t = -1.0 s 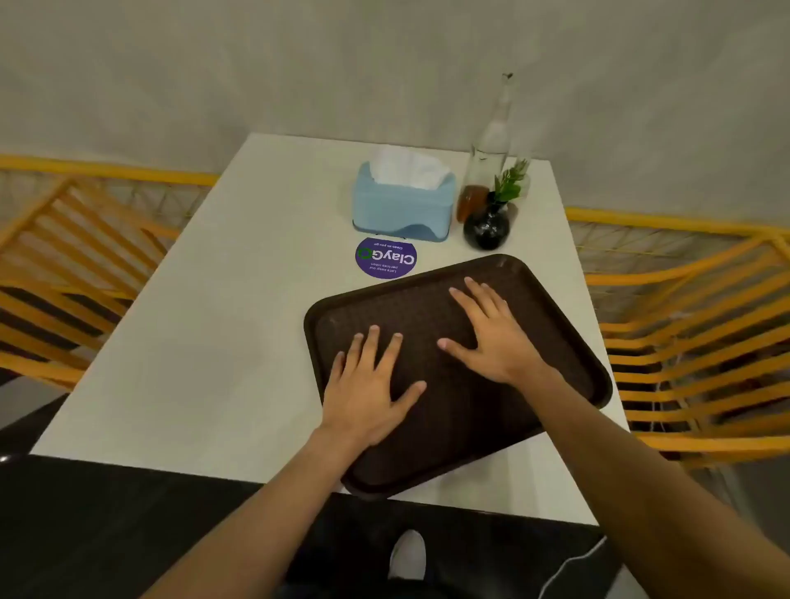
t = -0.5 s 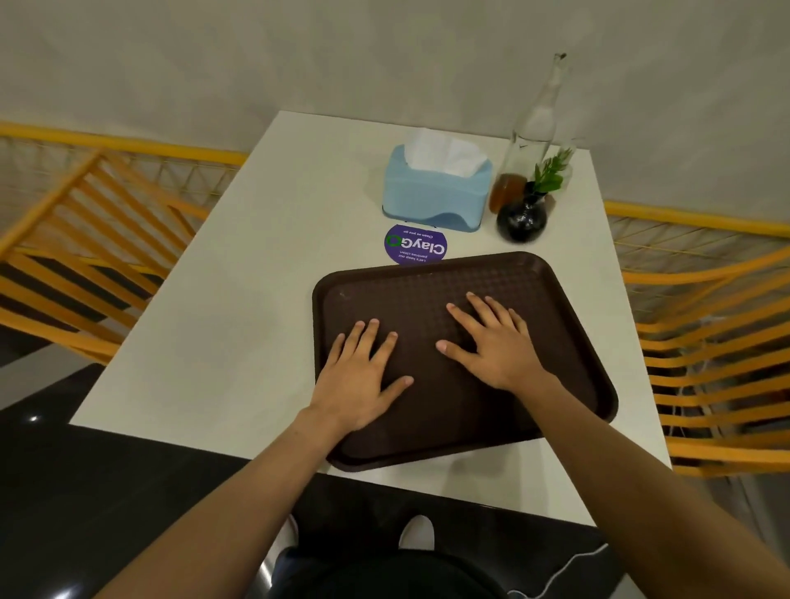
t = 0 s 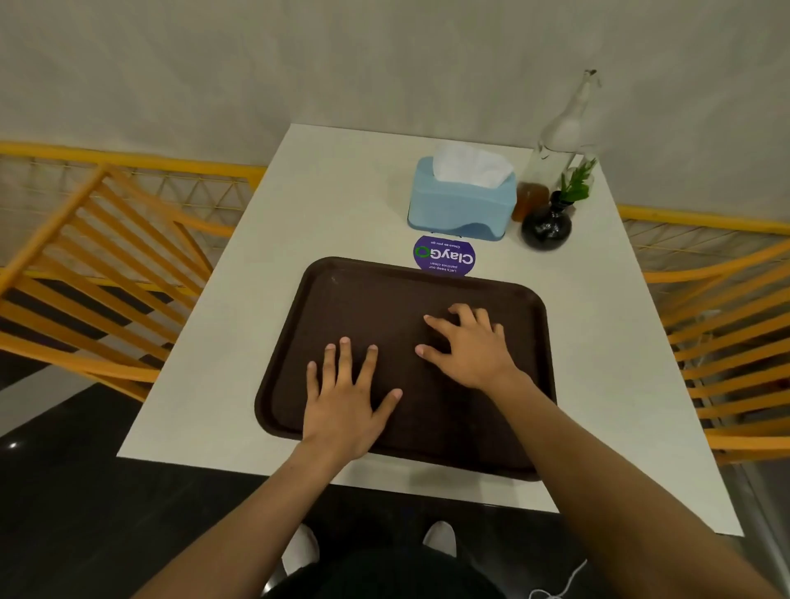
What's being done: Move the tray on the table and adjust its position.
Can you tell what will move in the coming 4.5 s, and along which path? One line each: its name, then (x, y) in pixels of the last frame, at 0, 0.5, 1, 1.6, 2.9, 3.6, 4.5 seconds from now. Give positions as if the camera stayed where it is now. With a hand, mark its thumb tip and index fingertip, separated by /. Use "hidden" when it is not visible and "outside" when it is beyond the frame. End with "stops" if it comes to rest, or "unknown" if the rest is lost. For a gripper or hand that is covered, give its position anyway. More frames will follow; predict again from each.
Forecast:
dark brown plastic tray: (410, 361) (362, 355) (338, 344) (321, 327) (303, 315) (309, 301) (310, 305)
left hand: (397, 387)/(372, 344) (323, 368)/(317, 327) (299, 367)/(281, 328) (276, 331)/(277, 292) (225, 315)/(201, 276) (235, 302)/(211, 264) (233, 304)/(209, 265)
right hand: (420, 346)/(428, 317) (368, 342)/(376, 309) (330, 328)/(358, 308) (332, 313)/(333, 290) (351, 325)/(391, 297) (355, 315)/(395, 286) (355, 316)/(395, 286)

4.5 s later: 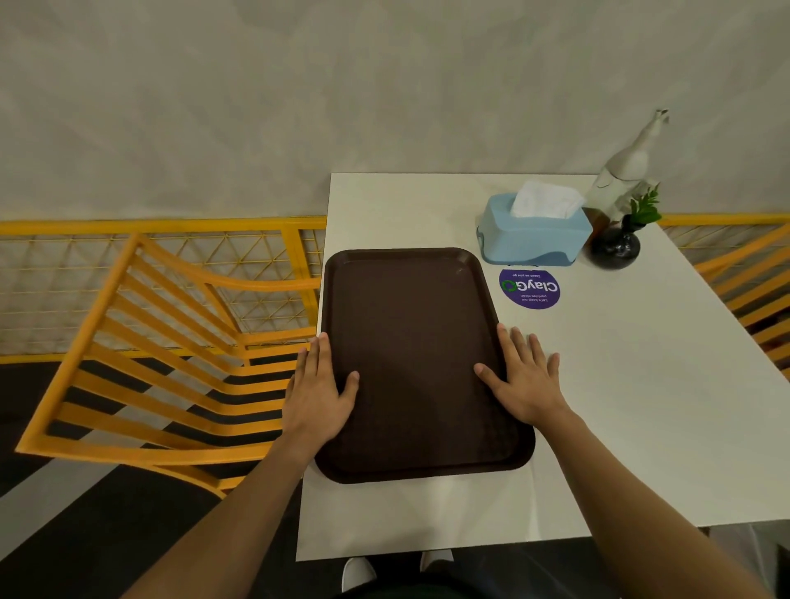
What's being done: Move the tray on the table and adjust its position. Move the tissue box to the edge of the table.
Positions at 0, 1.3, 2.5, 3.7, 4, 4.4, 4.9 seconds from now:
dark brown plastic tray: (417, 356) (408, 341) stops
light blue tissue box: (535, 228) (535, 228) (524, 220) (380, 196) (378, 197) (369, 174) (365, 166)
left hand: (355, 369)/(319, 331) (437, 307)/(404, 271) (512, 229)/(486, 211) (361, 205)/(335, 176) (349, 211)/(345, 196) (337, 189)/(337, 175) (349, 178)/(329, 154)
right hand: (480, 362)/(503, 325) (557, 295)/(575, 269) (558, 234)/(565, 218) (410, 209)/(434, 185) (409, 214)/(411, 196) (398, 187)/(397, 172) (385, 171)/(415, 155)

